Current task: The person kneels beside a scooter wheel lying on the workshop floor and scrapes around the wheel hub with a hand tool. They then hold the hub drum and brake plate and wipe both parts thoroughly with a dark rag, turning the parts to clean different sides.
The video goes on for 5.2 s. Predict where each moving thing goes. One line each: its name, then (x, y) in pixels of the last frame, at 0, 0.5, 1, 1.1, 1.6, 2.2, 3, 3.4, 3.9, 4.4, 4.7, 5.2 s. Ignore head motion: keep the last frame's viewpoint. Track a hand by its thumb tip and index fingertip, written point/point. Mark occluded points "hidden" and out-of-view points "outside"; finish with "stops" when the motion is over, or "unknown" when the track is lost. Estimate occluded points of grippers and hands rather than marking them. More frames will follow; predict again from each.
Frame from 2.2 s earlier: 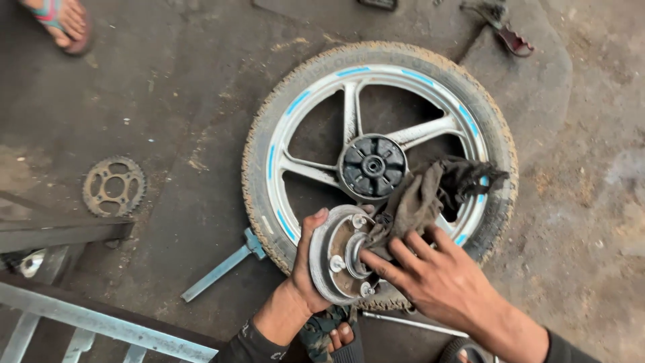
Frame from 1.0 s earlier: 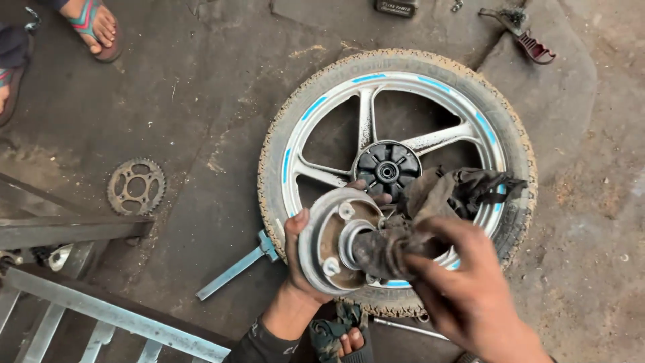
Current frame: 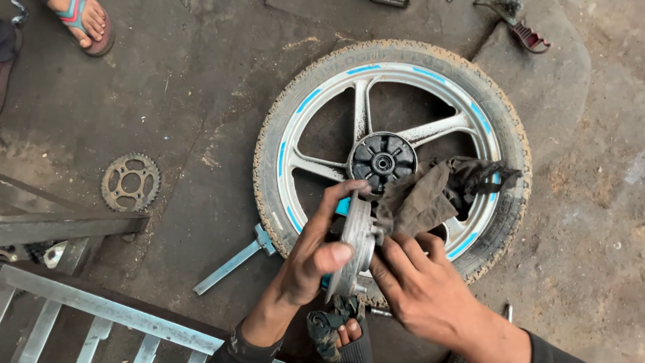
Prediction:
round metal hub drum with studs: (355, 247) (375, 271) (332, 234) (330, 234) (346, 245) (343, 231) (347, 246) (340, 247) (346, 257) (350, 251) (311, 236) (265, 233)
dark rag: (431, 197) (422, 239) (434, 244) (439, 253) (394, 232) (399, 247) (373, 281) (367, 273) (417, 232) (377, 257) (480, 251) (506, 215)
left hand: (345, 255)/(362, 185) (345, 320)/(395, 230) (266, 223)/(341, 166) (265, 213)/(342, 167) (313, 236)/(364, 184) (323, 228)/(338, 174) (346, 248)/(343, 197) (338, 249)/(332, 193) (305, 212)/(365, 204) (323, 229)/(355, 197) (273, 206)/(310, 196) (266, 218)/(250, 196)
right hand: (389, 293)/(370, 252) (411, 279)/(385, 266) (452, 237)/(444, 224) (457, 249)/(449, 232) (384, 283)/(369, 258) (425, 246)/(426, 227) (362, 244)/(354, 215) (364, 246)/(354, 222) (445, 202)/(446, 187) (372, 258)/(370, 241) (536, 210)/(532, 199) (561, 185)/(564, 176)

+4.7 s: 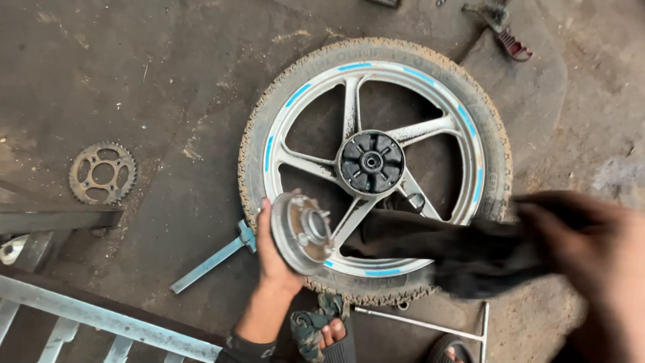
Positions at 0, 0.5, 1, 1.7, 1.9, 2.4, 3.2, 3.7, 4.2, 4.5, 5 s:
round metal hub drum with studs: (301, 233) (252, 229) (207, 299) (254, 276) (249, 279) (250, 289) stops
dark rag: (469, 250) (494, 215) (432, 195) (463, 190) (477, 181) (414, 182) (406, 185) (413, 186) (402, 191) (400, 198) (408, 208)
left hand: (262, 201)/(301, 191) (254, 213)/(237, 189) (222, 283)/(184, 258) (282, 273)/(247, 241) (282, 284)/(247, 246) (274, 279)/(248, 233) (293, 216)/(286, 188) (293, 215)/(284, 187) (322, 206)/(330, 183) (359, 185)/(366, 167) (362, 179)/(362, 164)
right hand: (523, 211)/(520, 200) (547, 188)/(550, 178) (473, 162)/(475, 161) (565, 164)/(573, 154) (601, 156)/(567, 134) (377, 160)/(381, 141) (382, 174)/(367, 147) (430, 140)/(428, 130) (396, 176)/(368, 158) (393, 172)/(372, 151) (387, 174)/(385, 160)

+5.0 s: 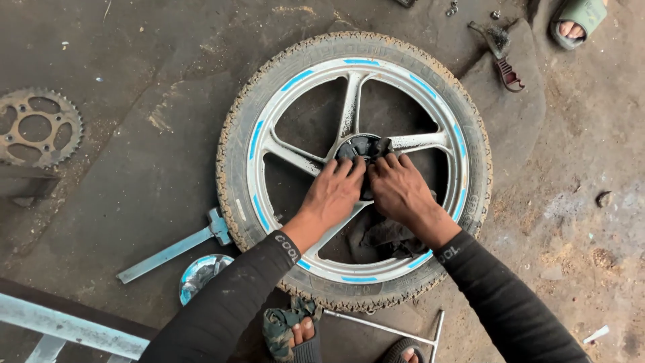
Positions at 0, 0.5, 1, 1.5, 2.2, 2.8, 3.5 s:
dark rag: (395, 227) (393, 218) (421, 218) (424, 214) (444, 220) (441, 225) (424, 227)
left hand: (352, 189)/(353, 173) (351, 181)/(353, 178) (403, 240)/(395, 210) (419, 206)/(417, 215) (414, 251)/(404, 232) (384, 261)/(386, 251) (376, 264)/(370, 253)
right hand: (379, 189)/(378, 174) (383, 183)/(373, 177) (464, 205)/(461, 193) (492, 231)/(494, 220) (487, 239)/(486, 223) (502, 249)/(499, 240) (455, 205)/(471, 199)

